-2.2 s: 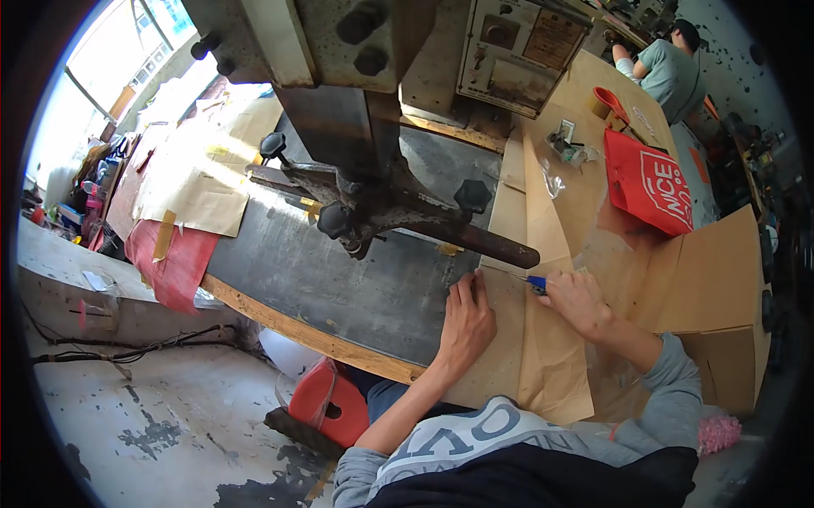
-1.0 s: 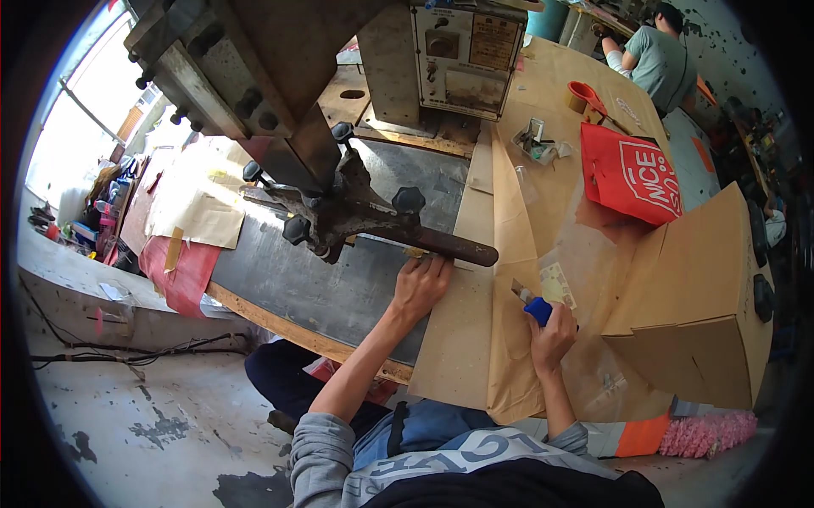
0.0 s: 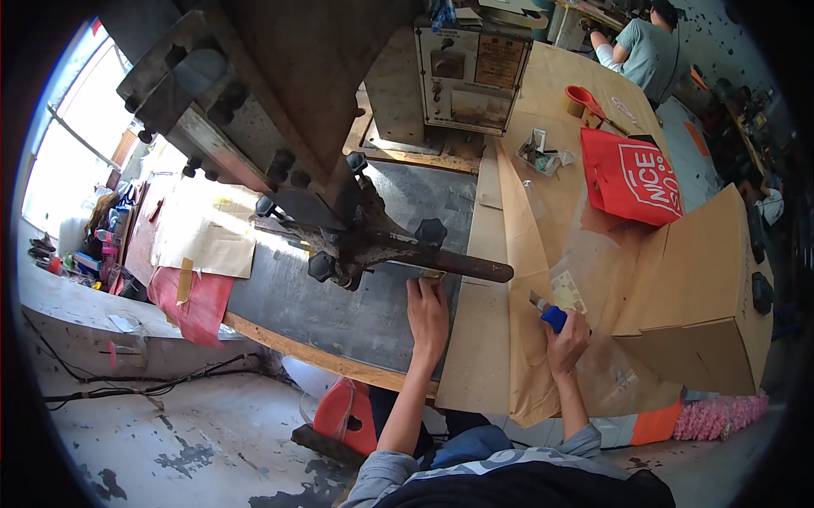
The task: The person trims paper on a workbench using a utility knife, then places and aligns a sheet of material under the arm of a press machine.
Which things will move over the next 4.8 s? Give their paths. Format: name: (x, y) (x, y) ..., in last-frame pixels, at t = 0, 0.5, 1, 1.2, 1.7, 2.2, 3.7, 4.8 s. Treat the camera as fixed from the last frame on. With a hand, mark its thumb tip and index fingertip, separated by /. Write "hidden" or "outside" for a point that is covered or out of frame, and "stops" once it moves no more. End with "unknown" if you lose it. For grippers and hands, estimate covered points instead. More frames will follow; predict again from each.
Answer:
blue utility knife: (551, 314) (552, 313) (557, 304) (570, 291) (508, 292) (496, 293) (511, 293) (489, 290)
left hand: (438, 287)/(433, 284) (479, 320)/(460, 298) (472, 303)/(455, 303) (469, 310)/(455, 312) (472, 326)/(454, 306) (477, 321)/(458, 292) (478, 313)/(455, 294) unknown
right hand: (543, 319)/(565, 311) (543, 318)/(567, 308) (547, 316)/(561, 298) (552, 310)/(564, 289) (508, 309)/(517, 285) (495, 307)/(516, 292) (518, 307)/(531, 294) (493, 303)/(510, 292)

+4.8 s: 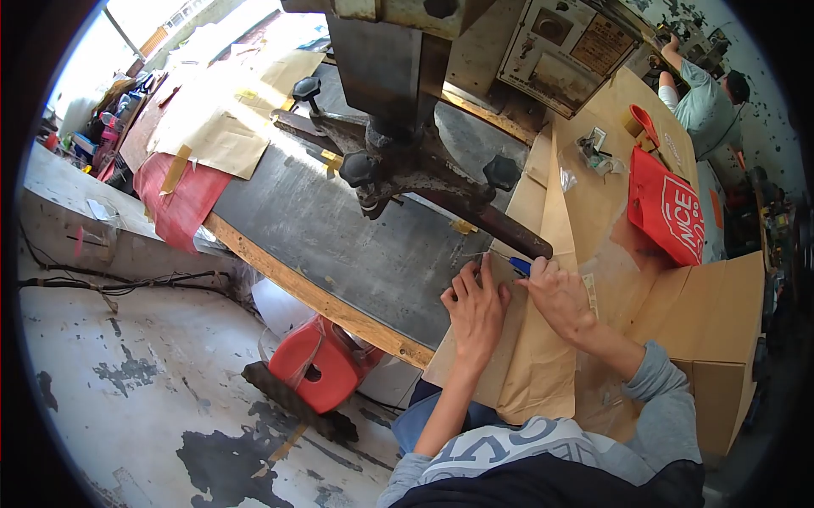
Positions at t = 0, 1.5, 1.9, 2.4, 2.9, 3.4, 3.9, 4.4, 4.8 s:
blue utility knife: (520, 265) (531, 271) (541, 276) (550, 279) (553, 285) (552, 289) (559, 288) (531, 278) (538, 275)
right hand: (520, 281)/(543, 275) (533, 285)/(552, 277) (544, 292)/(563, 283) (549, 297)/(569, 287) (543, 301)/(570, 296) (539, 301)/(565, 298) (546, 298)/(568, 297) (536, 291)/(552, 287) (540, 290)/(556, 282)

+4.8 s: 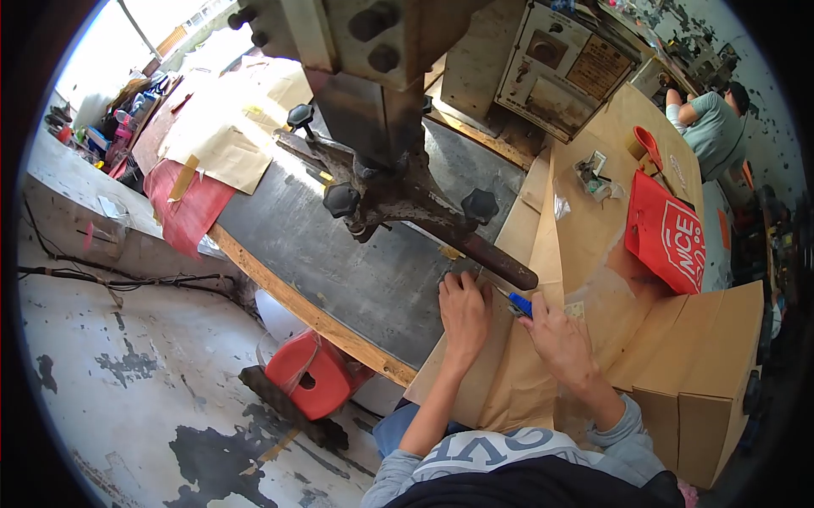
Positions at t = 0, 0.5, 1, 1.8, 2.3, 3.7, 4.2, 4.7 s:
blue utility knife: (520, 304) (510, 293) (495, 279) (514, 290) (524, 296) (506, 288) (505, 284) (502, 279)
right hand: (522, 319)/(539, 312) (514, 308)/(534, 303) (517, 297)/(518, 292) (529, 299)/(538, 298) (536, 310)/(548, 306) (510, 304)/(532, 297) (511, 301)/(531, 292) (509, 298)/(525, 292)

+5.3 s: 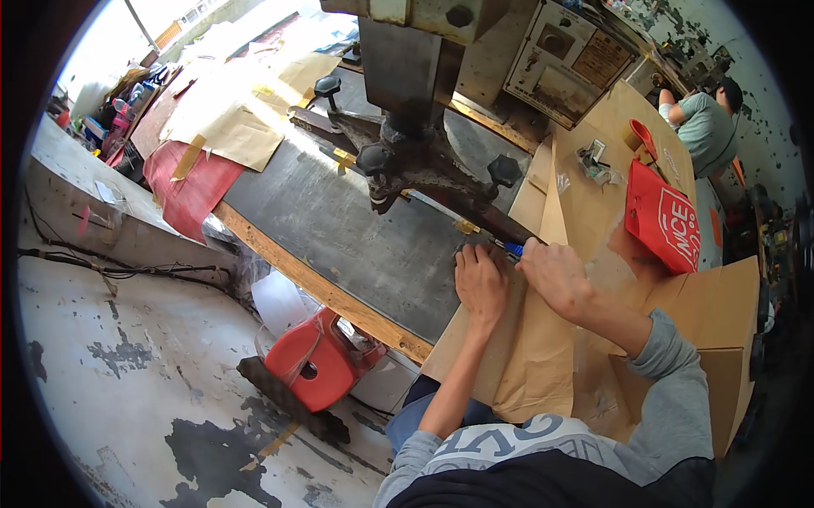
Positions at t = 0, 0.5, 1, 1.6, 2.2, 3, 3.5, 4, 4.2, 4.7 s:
blue utility knife: (514, 249) (522, 256) (524, 259) (527, 262) (555, 275) (568, 270) (538, 272) (530, 262) stops
right hand: (523, 265)/(535, 262) (525, 274)/(545, 265) (528, 275)/(548, 268) (533, 279)/(551, 272) (557, 291)/(576, 282) (567, 285)/(585, 283) (543, 288)/(561, 283) (533, 280)/(553, 274) stops

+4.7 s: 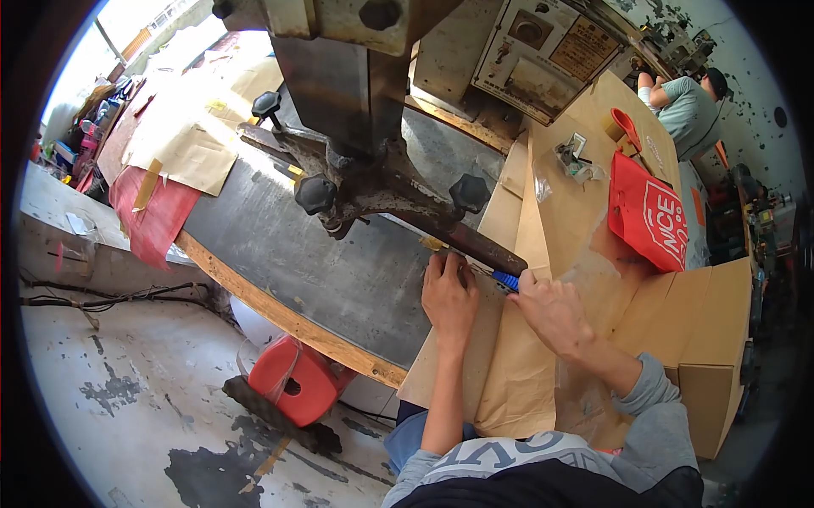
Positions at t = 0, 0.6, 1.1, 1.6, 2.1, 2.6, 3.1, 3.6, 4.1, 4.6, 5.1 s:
blue utility knife: (505, 279) (500, 279) (512, 284) (531, 294) (558, 312) (527, 306) (502, 286) (500, 284) (513, 290) (520, 294) (524, 305)
left hand: (461, 267)/(460, 263) (461, 268)/(460, 265) (460, 267)/(460, 265) (468, 267)/(464, 261) (500, 295)/(498, 286) (479, 291)/(464, 267) (476, 290)/(463, 269) (472, 290)/(463, 268) (474, 288)/(466, 266) (472, 286)/(466, 268) (480, 281)/(463, 262)
right hand: (510, 299)/(531, 290) (525, 288)/(529, 288) (537, 293)/(541, 293) (539, 310)/(556, 306) (556, 329)/(576, 328) (530, 322)/(551, 318) (512, 299)/(528, 301) (522, 293)/(527, 297) (536, 295)/(538, 297) (536, 304)/(545, 304) (530, 324)/(550, 318)

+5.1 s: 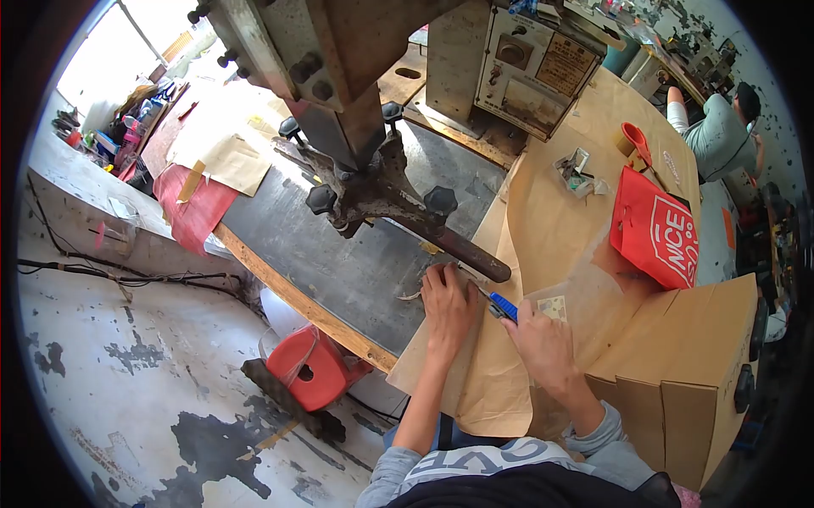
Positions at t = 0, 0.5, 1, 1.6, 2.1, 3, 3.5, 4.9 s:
blue utility knife: (502, 306) (523, 298) (537, 299) (540, 292) (546, 291) (502, 298) (493, 290) (506, 297)
left hand: (468, 283)/(453, 265) (469, 272)/(449, 257) (467, 273)/(453, 261) (465, 275)/(461, 274) (472, 288)/(475, 286) (459, 282)/(453, 267) (460, 283)/(453, 269) (451, 293)/(455, 271)
right hand: (506, 324)/(527, 320) (522, 316)/(543, 317) (534, 316)/(554, 318) (536, 308)/(555, 310) (541, 306)/(560, 309) (503, 311)/(526, 309) (497, 303)/(516, 301) (508, 312)/(528, 309)

